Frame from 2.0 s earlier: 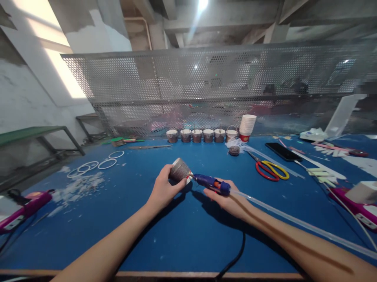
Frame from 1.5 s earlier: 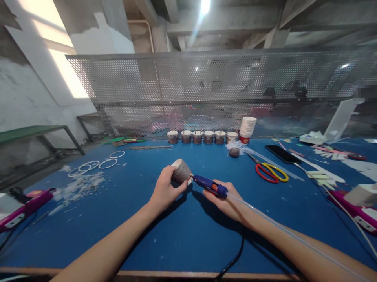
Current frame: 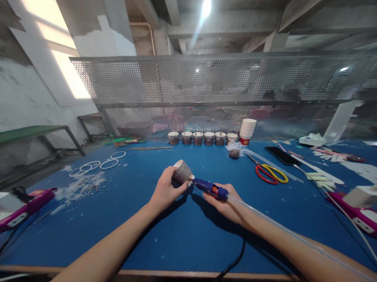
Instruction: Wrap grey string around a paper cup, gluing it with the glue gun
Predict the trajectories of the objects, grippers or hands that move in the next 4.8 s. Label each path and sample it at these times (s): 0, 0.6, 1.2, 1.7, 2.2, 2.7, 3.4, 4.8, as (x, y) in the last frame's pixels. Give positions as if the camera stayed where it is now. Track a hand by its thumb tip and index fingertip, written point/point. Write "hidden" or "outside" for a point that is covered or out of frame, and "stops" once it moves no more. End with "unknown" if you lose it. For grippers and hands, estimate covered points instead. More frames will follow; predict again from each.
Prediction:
string-wrapped paper cup: (183, 172) (183, 173) (182, 173) (183, 174) (182, 174) (186, 179) (190, 181) (192, 181)
blue glue gun: (211, 189) (214, 185) (213, 187) (214, 185) (214, 184) (215, 176) (215, 176) (216, 172)
left hand: (186, 180)/(181, 175) (186, 181)/(181, 176) (187, 181)/(182, 174) (185, 182)/(181, 175) (184, 181)/(180, 174) (189, 182)/(184, 177) (194, 187)/(190, 182) (193, 189)/(188, 185)
right hand: (205, 194)/(213, 201) (207, 189)/(217, 198) (206, 193)/(216, 200) (207, 190)/(218, 198) (207, 190)/(218, 198) (203, 186)/(208, 185) (202, 187)/(210, 187) (204, 181)/(205, 179)

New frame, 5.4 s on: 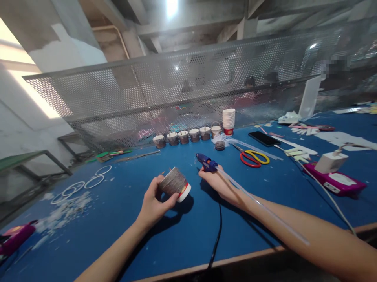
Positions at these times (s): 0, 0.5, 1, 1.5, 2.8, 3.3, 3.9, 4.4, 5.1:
string-wrapped paper cup: (175, 184) (178, 185) (180, 186) (173, 181) (179, 184) (171, 181) (167, 179) stops
blue glue gun: (207, 163) (196, 172) (196, 171) (204, 166) (197, 170) (203, 167) (197, 187) (196, 191) (197, 192)
left hand: (175, 192)/(168, 188) (181, 193)/(173, 190) (184, 195)/(176, 195) (174, 189)/(166, 187) (180, 191)/(171, 190) (173, 186)/(166, 185) (171, 185)/(164, 186) stops
right hand: (200, 174)/(202, 174) (190, 182)/(192, 181) (191, 186)/(194, 184) (198, 175)/(197, 176) (195, 181)/(197, 181) (196, 176)/(198, 180) (193, 195)/(202, 200) (191, 199)/(200, 203) (192, 199)/(199, 204)

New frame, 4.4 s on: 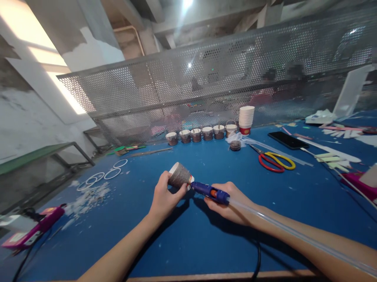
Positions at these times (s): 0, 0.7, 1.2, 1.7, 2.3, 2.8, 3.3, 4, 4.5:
blue glue gun: (211, 192) (211, 192) (210, 191) (213, 186) (210, 192) (211, 192) (211, 190) (212, 190) (219, 171)
left hand: (184, 183)/(176, 184) (184, 183)/(176, 186) (185, 183)/(178, 188) (182, 182)/(174, 185) (185, 183)/(177, 185) (183, 182)/(176, 184) (183, 182)/(176, 184) (182, 183)/(175, 185) (173, 176)/(172, 189)
right hand: (206, 200)/(215, 205) (206, 200)/(214, 205) (206, 199)/(213, 204) (207, 192)/(215, 200) (205, 199)/(212, 204) (206, 198)/(214, 203) (206, 196)/(214, 203) (206, 196)/(215, 202) (211, 180)/(214, 183)

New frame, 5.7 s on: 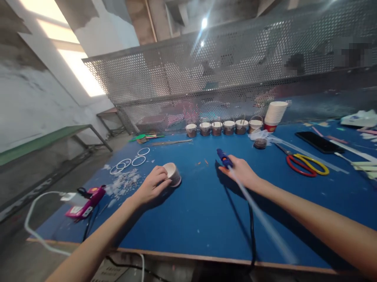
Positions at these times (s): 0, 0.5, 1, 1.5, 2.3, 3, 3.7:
string-wrapped paper cup: (172, 175) (170, 174) (177, 181) (171, 180) (166, 183) (147, 188) (170, 183)
blue glue gun: (224, 160) (208, 173) (212, 175) stops
left hand: (170, 179)/(169, 185) (164, 176)/(168, 177) (170, 180)/(175, 181) (160, 186)/(165, 186) (159, 192)/(164, 191) (140, 204)/(145, 203) (172, 192)/(175, 183)
right hand: (222, 168)/(224, 167) (213, 182)/(214, 175) (179, 187)/(187, 187) (192, 178)/(194, 185) (177, 187)/(178, 192) (188, 174)/(191, 177) (142, 161)/(143, 165)

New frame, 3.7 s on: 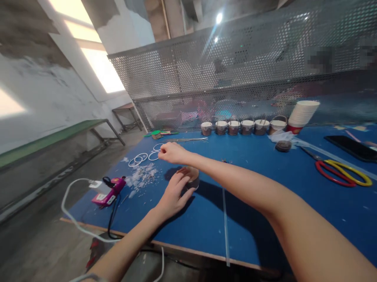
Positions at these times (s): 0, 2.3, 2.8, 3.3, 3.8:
ball of grey string: (283, 146) (283, 146) (262, 134) (224, 127) (196, 125)
left hand: (191, 187)/(194, 178) (155, 135)/(149, 142) (189, 139)/(189, 138) (224, 132)/(220, 124) (199, 128)/(192, 118)
right hand: (162, 154)/(163, 158) (279, 131)/(277, 129) (258, 138)/(257, 132) (218, 136)/(214, 124) (264, 143)/(258, 142)

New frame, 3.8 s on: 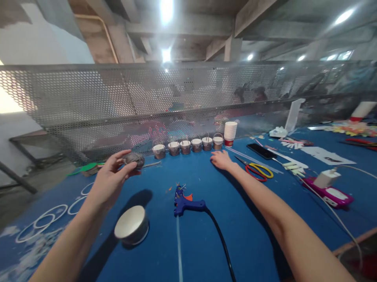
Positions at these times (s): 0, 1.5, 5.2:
ball of grey string: (134, 161) (168, 167) (209, 127)
crumpled white mesh scraps: (223, 157) (230, 161) (230, 161)
left hand: (139, 162)/(132, 151) (152, 168)/(150, 173) (192, 155)/(189, 161)
right hand: (213, 161)/(209, 160) (161, 163)/(161, 159) (203, 119)/(206, 122)

